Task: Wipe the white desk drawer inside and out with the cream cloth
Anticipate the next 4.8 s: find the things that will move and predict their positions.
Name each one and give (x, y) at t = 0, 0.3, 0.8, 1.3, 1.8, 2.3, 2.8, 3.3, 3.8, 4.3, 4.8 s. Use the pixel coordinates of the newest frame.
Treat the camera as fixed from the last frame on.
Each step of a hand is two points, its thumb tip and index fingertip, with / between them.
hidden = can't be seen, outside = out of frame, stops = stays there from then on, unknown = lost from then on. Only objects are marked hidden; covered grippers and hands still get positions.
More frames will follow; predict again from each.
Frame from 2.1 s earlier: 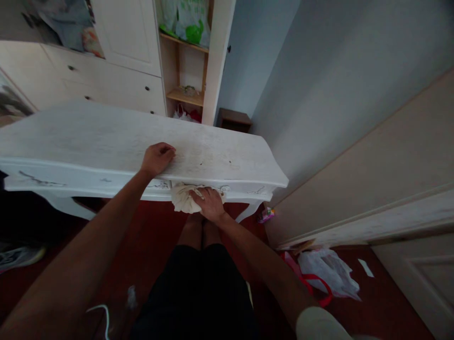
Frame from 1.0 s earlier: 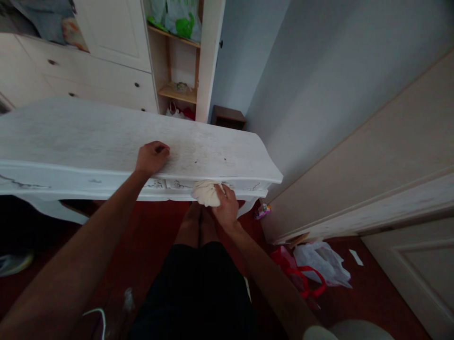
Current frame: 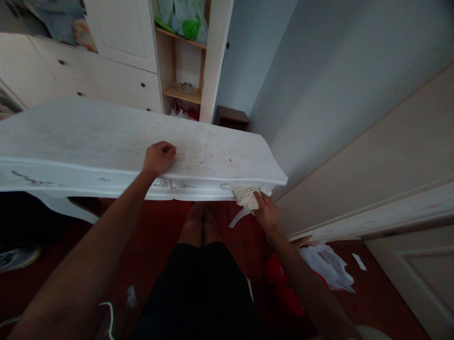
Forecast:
cream cloth: (247, 196) (276, 185) (226, 153) (230, 155) (237, 155) stops
white desk drawer: (222, 188) (222, 188) (222, 188) (222, 188) (222, 188) (222, 188) (222, 188) (225, 187) (226, 192) (231, 209) (232, 224)
right hand: (257, 206)/(254, 193) (283, 192)/(285, 178) (238, 158)/(236, 143) (240, 171)/(241, 148) (269, 162)/(266, 161) (274, 162)/(270, 164) (282, 167)/(278, 168) (232, 185)/(221, 192) (229, 191)/(222, 198) (237, 228)/(225, 237) (237, 260)/(222, 272)

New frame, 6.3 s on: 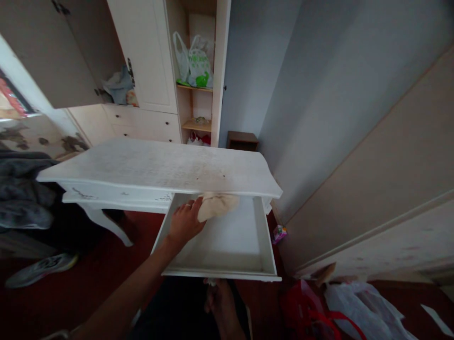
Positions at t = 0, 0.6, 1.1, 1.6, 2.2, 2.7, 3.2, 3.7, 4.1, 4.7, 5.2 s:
cream cloth: (216, 205) (204, 207) (204, 210) (226, 212) (254, 214) (246, 239) (244, 255) (224, 256) (204, 239) (204, 215) (196, 243)

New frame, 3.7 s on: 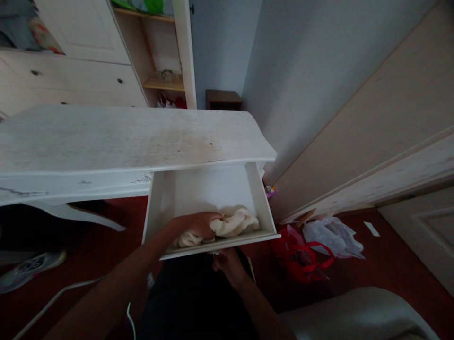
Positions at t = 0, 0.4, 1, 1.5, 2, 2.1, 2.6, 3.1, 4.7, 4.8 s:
cream cloth: (223, 226) (200, 214) (195, 190) (192, 221) (172, 212) (170, 210) (184, 201) (192, 201) (249, 177) (249, 180)
left hand: (211, 238)/(225, 226) (184, 214)/(197, 209) (189, 182)/(196, 181) (184, 216)/(187, 218) (154, 213)/(170, 203) (153, 210)/(167, 197) (182, 190)/(188, 187) (192, 202)/(192, 186) (250, 168)/(245, 161) (250, 171)/(246, 163)

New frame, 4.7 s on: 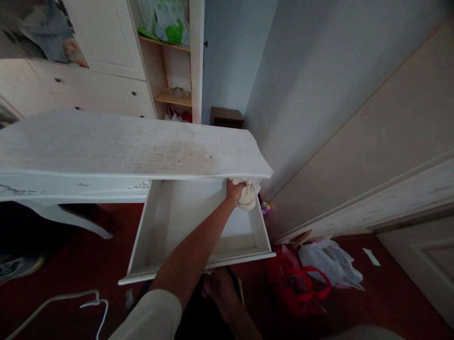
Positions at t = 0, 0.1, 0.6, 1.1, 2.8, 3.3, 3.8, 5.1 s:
cream cloth: (246, 193) (245, 196) (242, 230) (234, 241) (135, 238) (191, 267) (258, 224) (181, 153)
left hand: (247, 184)/(243, 177) (247, 187)/(244, 179) (250, 232)/(253, 217) (242, 248)/(251, 238) (135, 227)/(147, 209) (208, 277)/(223, 258) (274, 227)/(274, 227) (143, 142)/(139, 141)

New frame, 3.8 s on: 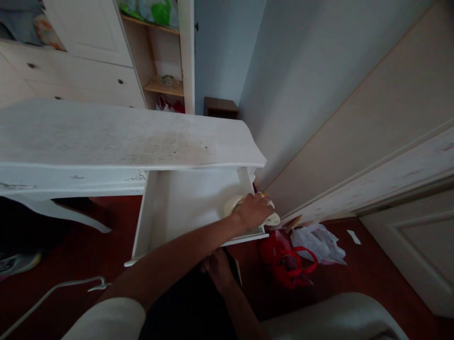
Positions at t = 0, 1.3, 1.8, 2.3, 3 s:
cream cloth: (252, 209) (175, 143) stops
white desk drawer: (199, 210) (199, 210) (197, 214) (198, 198) (201, 178)
left hand: (267, 210)/(267, 210) (136, 131)/(130, 132) (135, 154)/(125, 157) (132, 157)/(126, 153) (137, 151)/(126, 148)
right hand: (212, 244)/(204, 252) (212, 246)/(205, 250) (217, 242)/(206, 251) (215, 215)/(206, 223) (208, 172)/(202, 177)

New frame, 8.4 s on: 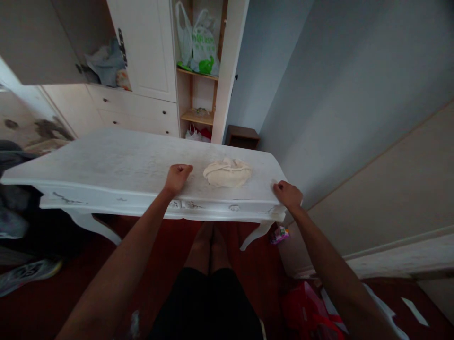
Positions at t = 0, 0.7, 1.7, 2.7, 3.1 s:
left hand: (191, 166)/(182, 175) (184, 160)/(179, 174) (197, 204)/(222, 212) (236, 207)/(246, 209) (236, 207)/(243, 211)
right hand: (276, 185)/(277, 190) (236, 170)/(239, 158) (228, 187)/(231, 169) stops

